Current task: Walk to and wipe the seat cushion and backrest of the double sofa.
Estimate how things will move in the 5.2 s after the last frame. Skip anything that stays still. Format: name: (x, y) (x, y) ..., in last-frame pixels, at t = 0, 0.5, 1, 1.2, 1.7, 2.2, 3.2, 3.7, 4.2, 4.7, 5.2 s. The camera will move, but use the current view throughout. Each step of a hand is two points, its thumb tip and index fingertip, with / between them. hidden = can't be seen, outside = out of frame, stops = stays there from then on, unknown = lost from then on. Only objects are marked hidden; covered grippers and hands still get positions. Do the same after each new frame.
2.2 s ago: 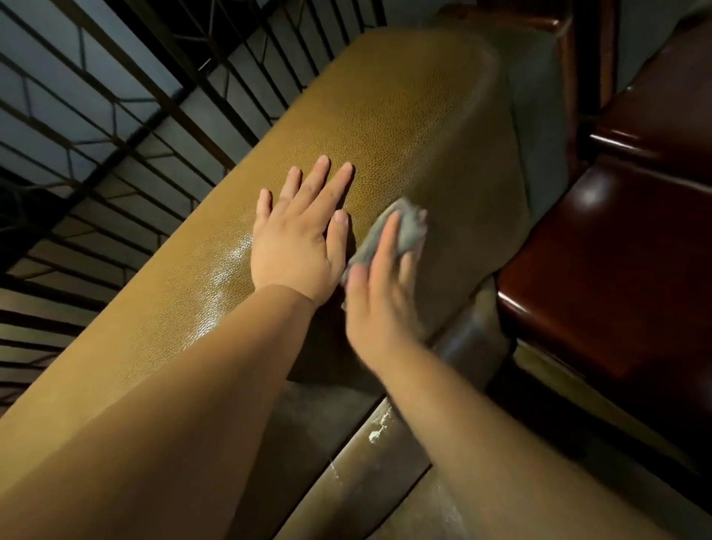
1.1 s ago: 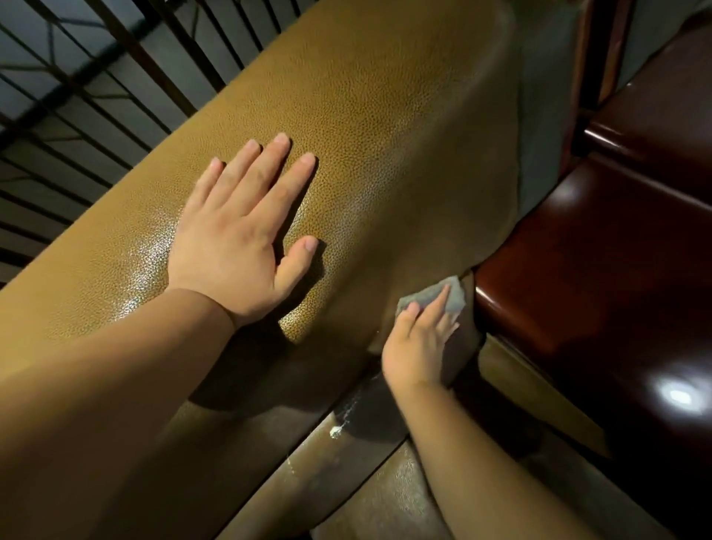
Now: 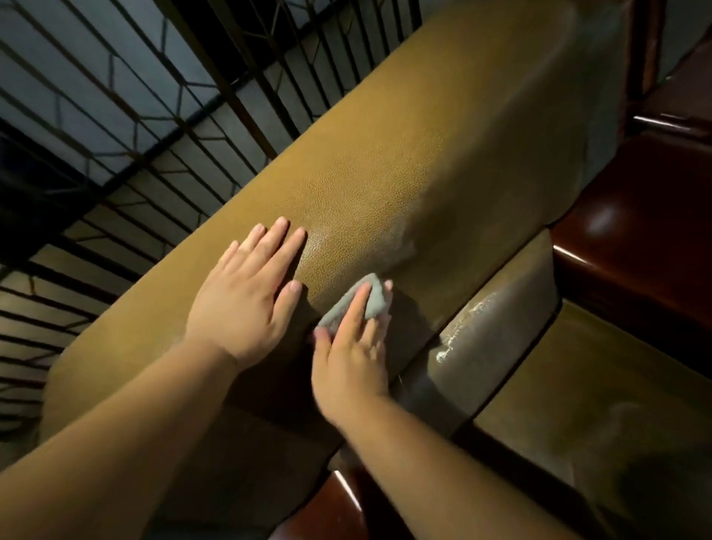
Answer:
gray cleaning cloth: (356, 301) (365, 272) (353, 342) (427, 281) (460, 302) (447, 334) (462, 338) (505, 271) (485, 286) (534, 244) (520, 304)
left hand: (296, 280)/(297, 230) (299, 282)/(293, 229) (308, 287)/(293, 229) (309, 289)/(293, 230) (308, 289)/(292, 231) (307, 288)/(292, 231) (322, 299)/(319, 244) (456, 229)/(478, 171) (462, 228)/(481, 175) (457, 233)/(478, 176) (468, 229)/(483, 177)
right hand: (323, 323)/(373, 284) (342, 303)/(373, 253) (327, 359)/(364, 324) (406, 285)/(447, 270) (442, 312)/(477, 290) (427, 350)/(458, 325) (445, 341)/(485, 330) (492, 280)/(514, 263) (468, 307)/(482, 287) (509, 258)/(534, 235) (505, 299)/(522, 290)

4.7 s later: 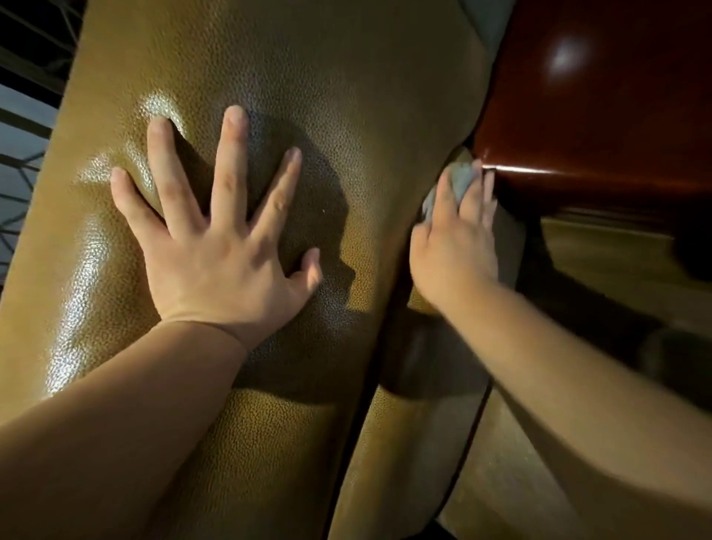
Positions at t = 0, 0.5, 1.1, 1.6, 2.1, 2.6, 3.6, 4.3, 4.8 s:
gray cleaning cloth: (451, 187) (467, 278) (485, 329) (443, 434) (496, 319) (517, 256) (525, 280) (526, 343) (491, 417)
right hand: (426, 223)/(447, 172) (441, 286)/(465, 253) (449, 348)/(482, 313) (422, 449)/(452, 402) (469, 345)/(484, 307) (512, 273)/(522, 251) (515, 301)/(542, 257) (532, 359)/(542, 318) (510, 419)/(502, 379)

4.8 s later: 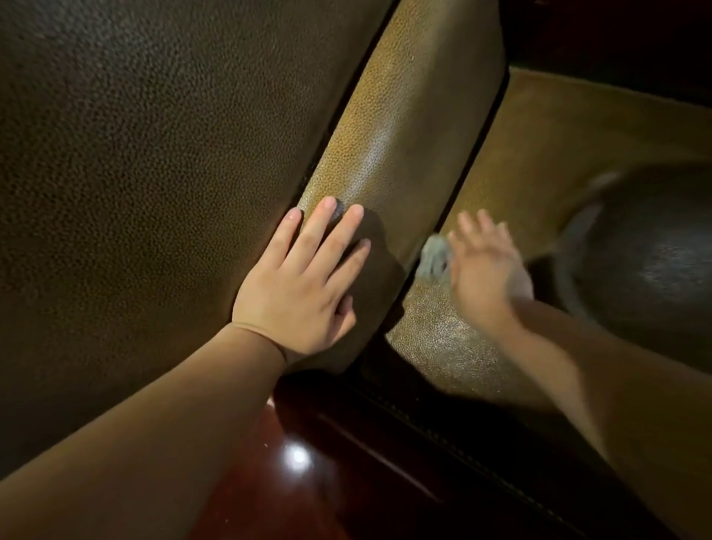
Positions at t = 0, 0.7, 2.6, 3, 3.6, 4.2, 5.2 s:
gray cleaning cloth: (434, 258) (397, 254) (338, 332) (355, 295) outside hidden hidden
left hand: (342, 292)/(355, 231) (342, 292)/(353, 233) (294, 370)/(311, 315) (287, 369)/(302, 313) (706, 514)/(573, 383) unknown
right hand: (454, 256)/(451, 222) (395, 269)/(412, 249) (326, 353)/(343, 332) (333, 333)/(368, 290) outside unknown

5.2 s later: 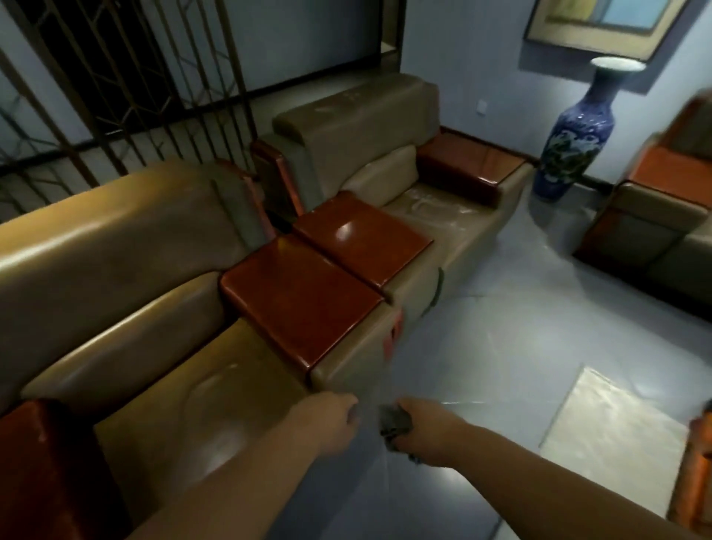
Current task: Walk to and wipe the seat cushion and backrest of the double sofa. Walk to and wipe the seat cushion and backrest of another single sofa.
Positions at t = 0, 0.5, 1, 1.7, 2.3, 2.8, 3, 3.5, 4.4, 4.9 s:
gray cleaning cloth: (394, 424) (523, 304) (522, 217) (511, 165) (477, 155) (437, 184) (433, 197) (422, 187) (407, 193) (401, 198)
left hand: (360, 415)/(356, 405) (482, 308)/(473, 300) (489, 215)/(483, 216) (483, 174)/(473, 181) (447, 171)/(440, 176) (423, 203)/(414, 208) (412, 213)/(397, 213) (401, 221)/(387, 221) stops
right hand: (386, 448)/(393, 432) (526, 305)/(527, 303) (531, 213)/(525, 213) (512, 158)/(516, 164) (478, 150)/(480, 153) (443, 185)/(438, 187) (437, 197)/(434, 201) (424, 189)/(424, 189) (407, 190)/(408, 189) (402, 200)/(400, 195)

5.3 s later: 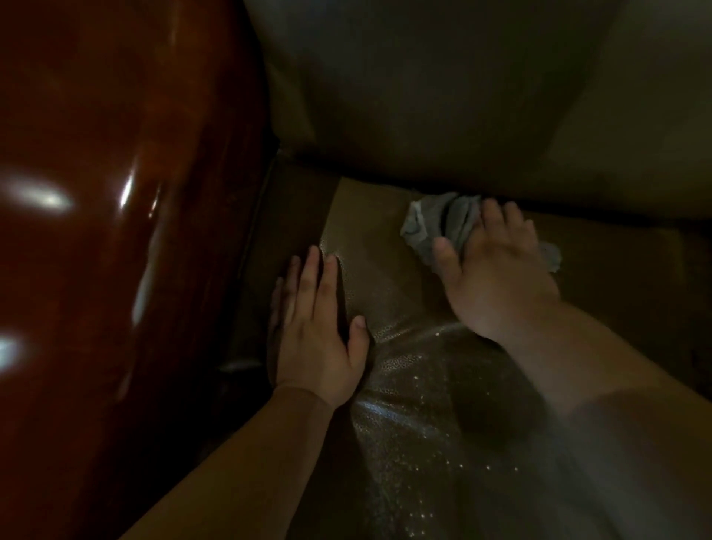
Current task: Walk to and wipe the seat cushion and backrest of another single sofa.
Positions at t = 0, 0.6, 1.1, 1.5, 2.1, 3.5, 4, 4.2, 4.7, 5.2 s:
gray cleaning cloth: (451, 225) (418, 223) (340, 198) (290, 235) (377, 207) (349, 341) (411, 356) (454, 324) (532, 327) (612, 345)
left hand: (354, 313)/(325, 256) (325, 320)/(292, 261) (316, 353)/(279, 296) (314, 354)/(281, 297) (313, 350)/(280, 295) (270, 438)/(236, 374) (263, 431)/(254, 367) (309, 404)/(298, 341) (420, 338)/(407, 272) (498, 303)/(489, 245)
right hand: (438, 235)/(477, 203) (398, 226)/(438, 202) (338, 217)/(349, 176) (291, 272)/(264, 233) (393, 232)/(376, 181) (356, 377)/(339, 321) (407, 408)/(416, 322) (424, 366)/(450, 304) (511, 362)/(500, 313) (578, 375)/(585, 327)

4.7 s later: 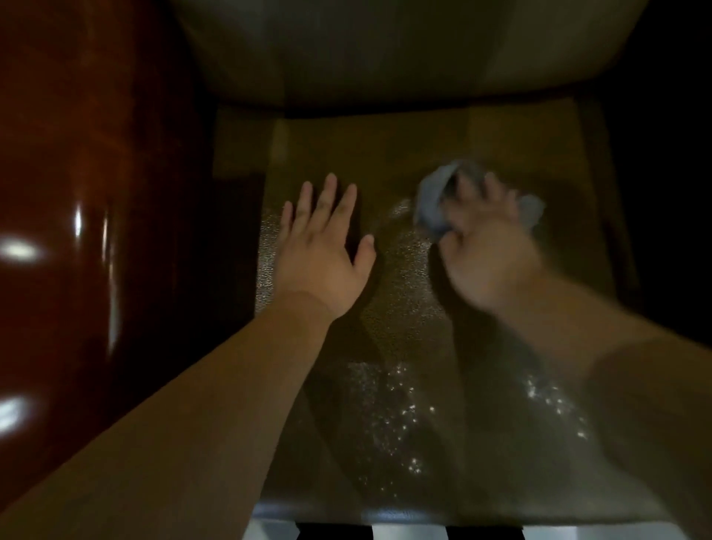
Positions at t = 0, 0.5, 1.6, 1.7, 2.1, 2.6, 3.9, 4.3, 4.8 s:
gray cleaning cloth: (456, 198) (521, 195) (567, 135) (573, 156) (568, 220) (564, 281) (629, 433) (625, 456) (614, 458)
left hand: (367, 231)/(347, 182) (426, 188)/(411, 144) (416, 198)/(406, 150) (415, 198)/(404, 152) (412, 202)/(401, 154) (418, 202)/(408, 150) (517, 314)/(545, 263) (519, 314)/(544, 263) (486, 315)/(512, 277)
right hand: (444, 230)/(432, 198) (494, 222)/(503, 193) (559, 140)/(585, 129) (561, 162)/(589, 152) (551, 237)/(564, 213) (537, 297)/(553, 262) (585, 439)/(624, 417) (623, 479)/(663, 465) (592, 466)/(635, 459)

